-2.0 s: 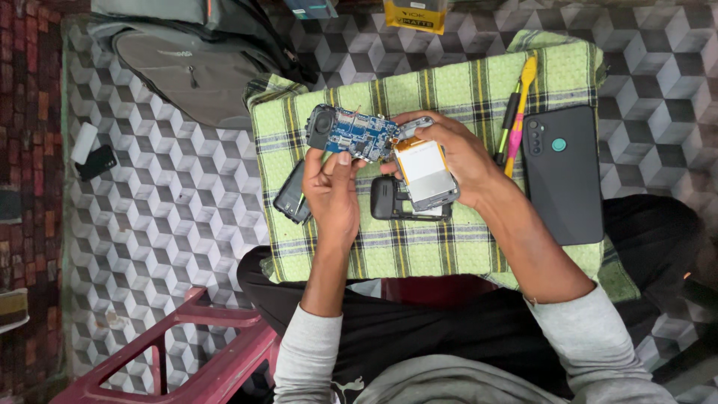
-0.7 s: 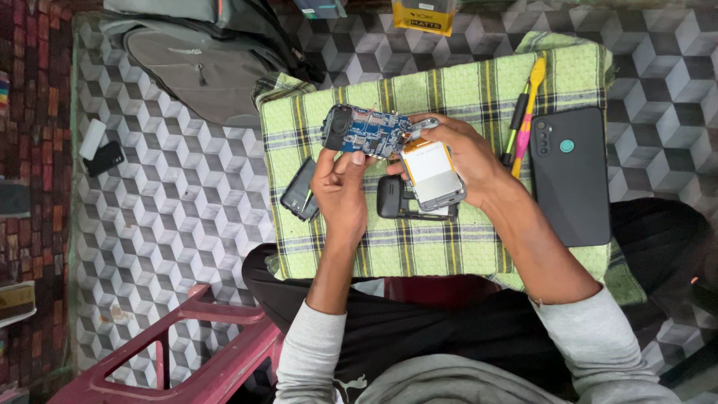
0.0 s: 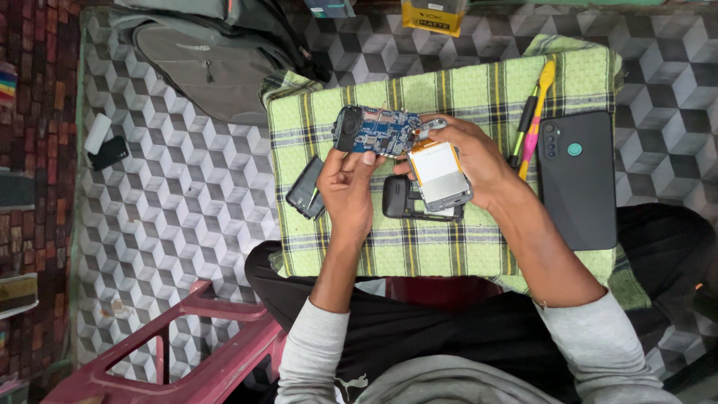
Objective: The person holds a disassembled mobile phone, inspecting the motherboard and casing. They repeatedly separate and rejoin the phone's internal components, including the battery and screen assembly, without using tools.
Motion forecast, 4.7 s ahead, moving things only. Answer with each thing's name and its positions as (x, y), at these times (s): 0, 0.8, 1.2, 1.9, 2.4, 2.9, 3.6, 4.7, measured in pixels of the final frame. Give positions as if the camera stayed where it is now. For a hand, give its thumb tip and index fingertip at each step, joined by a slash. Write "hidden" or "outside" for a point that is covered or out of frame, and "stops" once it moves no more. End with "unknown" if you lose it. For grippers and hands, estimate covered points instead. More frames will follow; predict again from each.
blue phone motherboard: (377, 131) (375, 132) (373, 134) (374, 143) (380, 155) (390, 160) (407, 151) (435, 151)
phone front casing with screen: (438, 167) (438, 168) (438, 168) (436, 167) (434, 162) (431, 157) (433, 155) (436, 151)
left hand: (370, 154)/(364, 137) (368, 154)/(365, 136) (363, 152)/(360, 131) (351, 153)/(353, 130) (356, 155)/(362, 135) (371, 162)/(366, 141) (401, 155)/(393, 127) (448, 160)/(436, 127)
right hand: (434, 131)/(415, 127) (433, 134)/(412, 125) (433, 132)/(410, 127) (430, 135)/(409, 125) (431, 131)/(409, 119) (431, 129)/(410, 112) (434, 123)/(414, 110) (461, 112)/(414, 112)

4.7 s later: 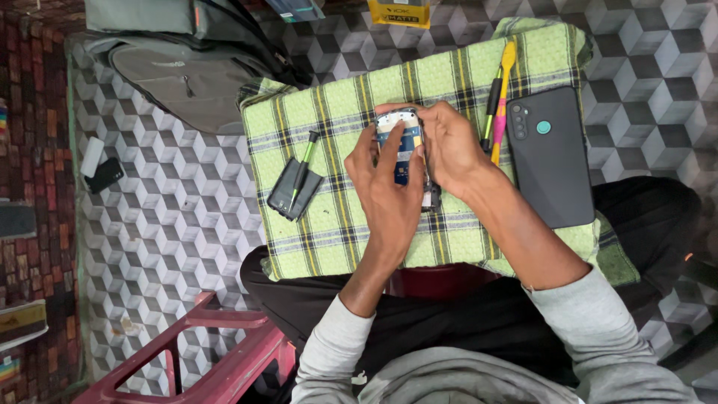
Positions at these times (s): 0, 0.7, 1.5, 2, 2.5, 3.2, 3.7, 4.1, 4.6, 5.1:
blue phone motherboard: (404, 149) (407, 154) (404, 154) (405, 157) (409, 169) (419, 222) (418, 267) (416, 264) (415, 256) (413, 251)
phone front casing with screen: (406, 149) (408, 154) (404, 153) (406, 157) (410, 168) (420, 220) (420, 261) (419, 259) (418, 250) (416, 249)
left hand: (418, 157)/(401, 125) (388, 166)/(392, 132) (388, 172)/(387, 133) (389, 171)/(390, 137) (407, 184)/(397, 145) (415, 296)/(402, 247) (414, 312)/(409, 306) (413, 305)/(407, 299) (413, 332)/(395, 290) (402, 308)/(398, 286)
right hand: (425, 109)/(380, 113) (408, 116)/(383, 113) (399, 119)/(381, 113) (405, 118)/(385, 115) (410, 128)/(394, 124) (424, 165)/(393, 152) (421, 207)/(390, 185) (417, 211)/(387, 192) (422, 200)/(395, 175) (438, 185)/(400, 179)

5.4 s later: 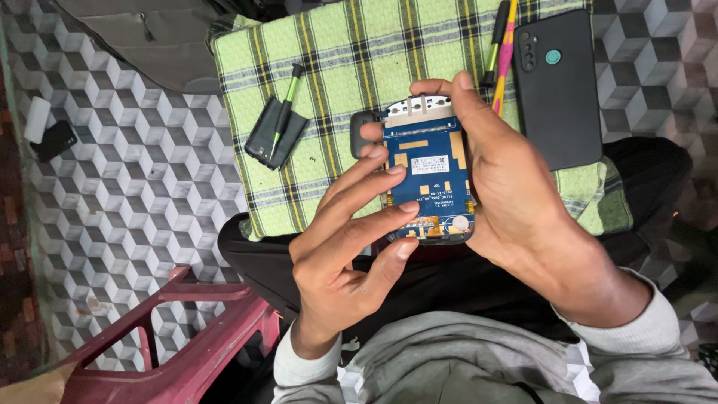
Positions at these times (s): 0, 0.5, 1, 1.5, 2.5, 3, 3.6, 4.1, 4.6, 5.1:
blue phone motherboard: (427, 168) (432, 167) (433, 167) (369, 145) (416, 158) (427, 158) stops
phone front casing with screen: (429, 172) (432, 168) (430, 166) (423, 155) (421, 152) (424, 155) stops
left hand: (416, 238)/(412, 208) (420, 239)/(404, 205) (446, 235)/(437, 200) (357, 204)/(332, 170) (390, 205)/(376, 170) (400, 212)/(382, 178) (438, 212)/(388, 174) (433, 210)/(389, 172) (432, 213)/(394, 178) (428, 218)/(391, 179)
right hand: (476, 76)/(414, 92) (466, 91)/(432, 89) (493, 73)/(431, 92) (494, 77)/(423, 77) (459, 125)/(431, 74) (474, 119)/(420, 84) (471, 120)/(422, 86) (470, 123)/(419, 93) (497, 108)/(420, 87) (473, 111)/(423, 87)

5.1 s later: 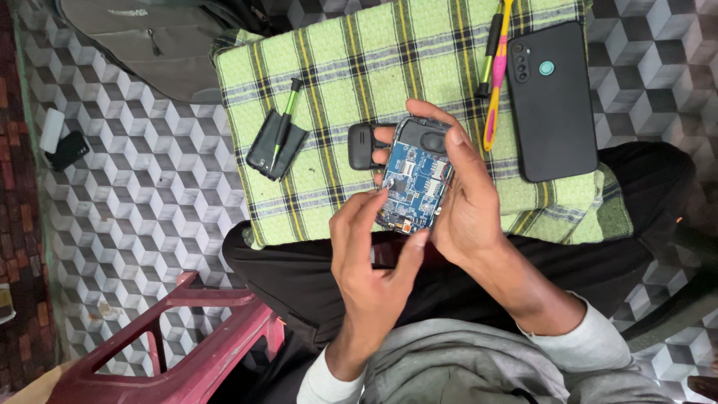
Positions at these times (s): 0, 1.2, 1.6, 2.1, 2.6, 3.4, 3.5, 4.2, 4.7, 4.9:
blue phone motherboard: (417, 176) (414, 180) (415, 185) (414, 188) (420, 184) (428, 195) (429, 195) (430, 195) (436, 188) (443, 176)
phone front casing with screen: (417, 175) (414, 179) (415, 185) (414, 188) (419, 183) (428, 195) (429, 195) (430, 195) (436, 188) (443, 175)
left hand: (420, 232)/(381, 195) (384, 206)/(372, 203) (384, 208)/(371, 192) (381, 209)/(373, 201) (383, 215)/(383, 204) (413, 233)/(388, 212) (412, 234)/(388, 213) (407, 231)/(382, 197) (405, 232)/(382, 186) (403, 228)/(387, 186)
right hand: (459, 130)/(412, 104) (450, 132)/(411, 108) (443, 133)/(406, 120) (436, 150)/(419, 111) (443, 144)/(430, 119) (452, 147)/(436, 148) (451, 147)/(437, 148) (481, 136)/(442, 149) (486, 140)/(447, 144) (492, 145)/(455, 140)

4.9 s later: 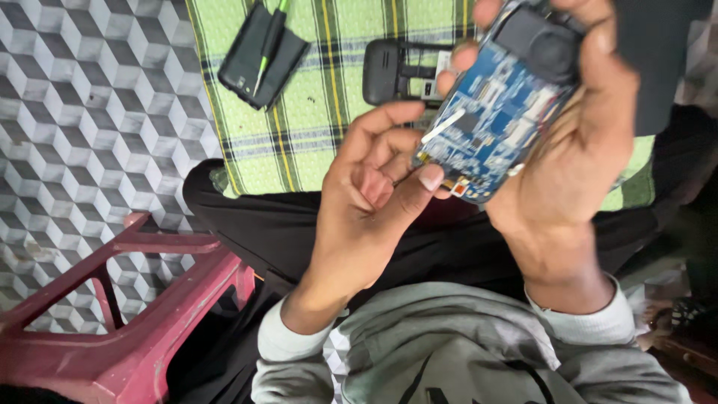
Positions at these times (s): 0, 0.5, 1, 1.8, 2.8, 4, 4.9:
blue phone motherboard: (501, 104) (451, 71) (442, 71) (441, 73) (424, 72) (430, 78) hidden
phone front casing with screen: (501, 103) (451, 69) (442, 70) (441, 71) (425, 70) (432, 76) (424, 145)
left hand: (434, 174)/(413, 115) (406, 127)/(407, 103) (389, 106)/(393, 86) (395, 112)/(392, 85) (373, 103)/(372, 80) (395, 120)/(386, 86) (373, 158)/(387, 157)
right hand: (586, 62)/(530, 51) (520, 14)/outside (502, 14)/outside (484, 20)/outside (484, 88)/outside (443, 78)/(446, 4) (426, 171)/(453, 108)

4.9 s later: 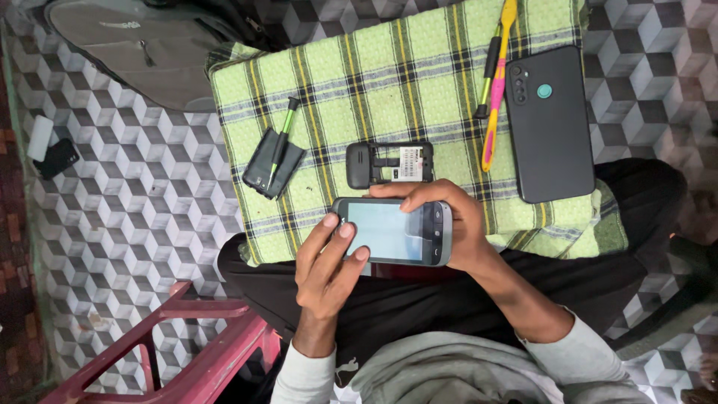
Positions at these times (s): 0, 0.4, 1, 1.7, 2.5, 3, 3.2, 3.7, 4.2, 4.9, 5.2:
blue phone motherboard: hidden hidden hidden hidden (380, 205) (406, 207) (413, 202) (422, 194) (431, 183) (445, 186) (507, 183)
phone front casing with screen: (390, 231) (390, 239) (389, 243) (386, 241) (381, 203) (406, 206) (413, 201) (422, 193) (432, 182) (445, 185) (507, 183)
left hand: (357, 240)/(362, 242) (349, 242)/(360, 248) (357, 247)/(362, 254) (353, 245)/(358, 251) (354, 225)/(350, 204) (378, 228)/(371, 201) (373, 219)/(376, 198) (426, 382)/(430, 373) outside outside outside
right hand: (393, 250)/(407, 205) (410, 247)/(399, 197) (435, 239)/(397, 201) (435, 262)/(394, 191) (424, 219)/(408, 216) (430, 209)/(429, 206) (438, 202)/(432, 197) (449, 188)/(439, 183) (463, 175)/(451, 172) (481, 173)/(468, 164) (549, 171)/(532, 145)

